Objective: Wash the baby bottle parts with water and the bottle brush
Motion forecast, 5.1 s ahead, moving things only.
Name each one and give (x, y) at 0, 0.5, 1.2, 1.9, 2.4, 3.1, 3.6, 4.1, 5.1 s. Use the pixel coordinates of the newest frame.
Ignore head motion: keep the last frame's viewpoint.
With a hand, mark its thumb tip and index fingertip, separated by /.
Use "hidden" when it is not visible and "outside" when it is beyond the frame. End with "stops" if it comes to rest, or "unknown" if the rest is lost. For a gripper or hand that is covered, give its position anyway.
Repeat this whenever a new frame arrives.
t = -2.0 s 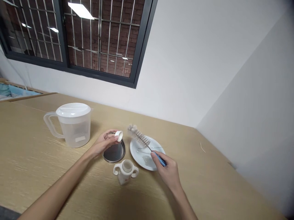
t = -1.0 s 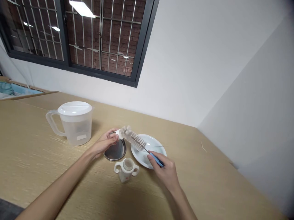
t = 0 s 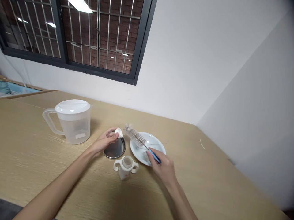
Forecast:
bottle brush with blue handle: (142, 143) (143, 143) (142, 143) (147, 140) (144, 142) (145, 141) (145, 142) (142, 143) (144, 142)
left hand: (119, 134)/(120, 129) (118, 132)/(120, 127) (115, 129)/(118, 126) (117, 132)/(119, 127) (119, 138)/(120, 130) (117, 132)/(119, 130) (119, 135)/(117, 131) (120, 136)/(120, 129) (117, 130)/(119, 132)

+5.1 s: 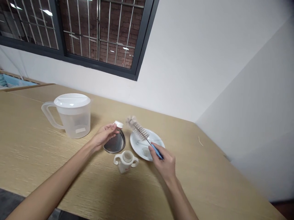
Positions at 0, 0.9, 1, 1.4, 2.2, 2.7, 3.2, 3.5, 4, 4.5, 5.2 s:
bottle brush with blue handle: (145, 137) (143, 138) (144, 138) (143, 138) (144, 138) (144, 138) (144, 138) (144, 139) (145, 138) (140, 141) (144, 139)
white bottle collar ring: (119, 125) (120, 127) (120, 127) (120, 127) (122, 131) (121, 127) (121, 126) (121, 127) (119, 127) stops
left hand: (117, 125)/(119, 127) (120, 132)/(120, 123) (120, 131)/(120, 123) (121, 132)/(120, 124) (122, 138)/(122, 127) (120, 131)/(120, 123) (120, 130)/(121, 122) (119, 130)/(120, 122) (122, 132)/(119, 123) (121, 135)/(119, 124) (119, 133)/(118, 124)

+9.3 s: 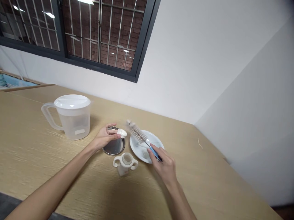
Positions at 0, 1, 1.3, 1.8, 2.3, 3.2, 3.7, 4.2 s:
bottle brush with blue handle: (143, 140) (139, 142) (139, 143) (140, 145) (141, 144) (142, 141) (145, 139) (147, 138)
right hand: (150, 152)/(149, 145) (149, 152)/(147, 145) (148, 153)/(145, 148) (148, 154)/(145, 149) (149, 152)/(147, 149) (149, 150)/(148, 145) (149, 150)/(148, 144) (152, 148)/(151, 143)

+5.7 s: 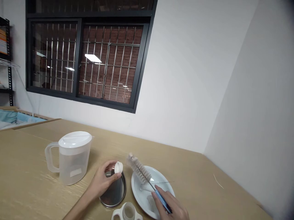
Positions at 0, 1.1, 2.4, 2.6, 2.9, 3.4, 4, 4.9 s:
left hand: (120, 173)/(118, 163) (117, 166)/(119, 162) (121, 175)/(117, 158) (121, 175)/(119, 160) (121, 173)/(119, 162) (120, 172)/(118, 161) (121, 175)/(120, 162) (121, 177)/(119, 160)

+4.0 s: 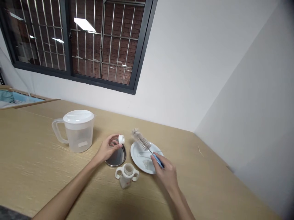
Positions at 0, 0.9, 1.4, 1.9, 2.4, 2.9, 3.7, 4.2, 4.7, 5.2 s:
bottle brush with blue handle: (147, 148) (146, 148) (146, 148) (142, 149) (141, 151) (144, 148) (151, 145) (157, 142) (177, 140) (179, 139)
white bottle collar ring: (121, 139) (122, 142) (121, 140) (119, 137) (119, 137) (119, 137) (117, 151) (116, 152) hidden hidden
left hand: (122, 145)/(120, 136) (122, 147)/(120, 134) (122, 145)/(120, 136) (120, 140)/(119, 135) (117, 137)/(119, 139) (119, 140)/(119, 133) (117, 153)/(119, 145) (117, 149)/(118, 147) (140, 148)/(145, 146) (143, 157)/(152, 164)
right hand: (153, 159)/(152, 154) (152, 159)/(151, 154) (152, 160)/(150, 154) (150, 161)/(149, 155) (150, 162)/(148, 156) (151, 160)/(150, 155) (156, 157)/(156, 153) (162, 154)/(162, 151) (179, 151)/(177, 149) (183, 151)/(178, 149)

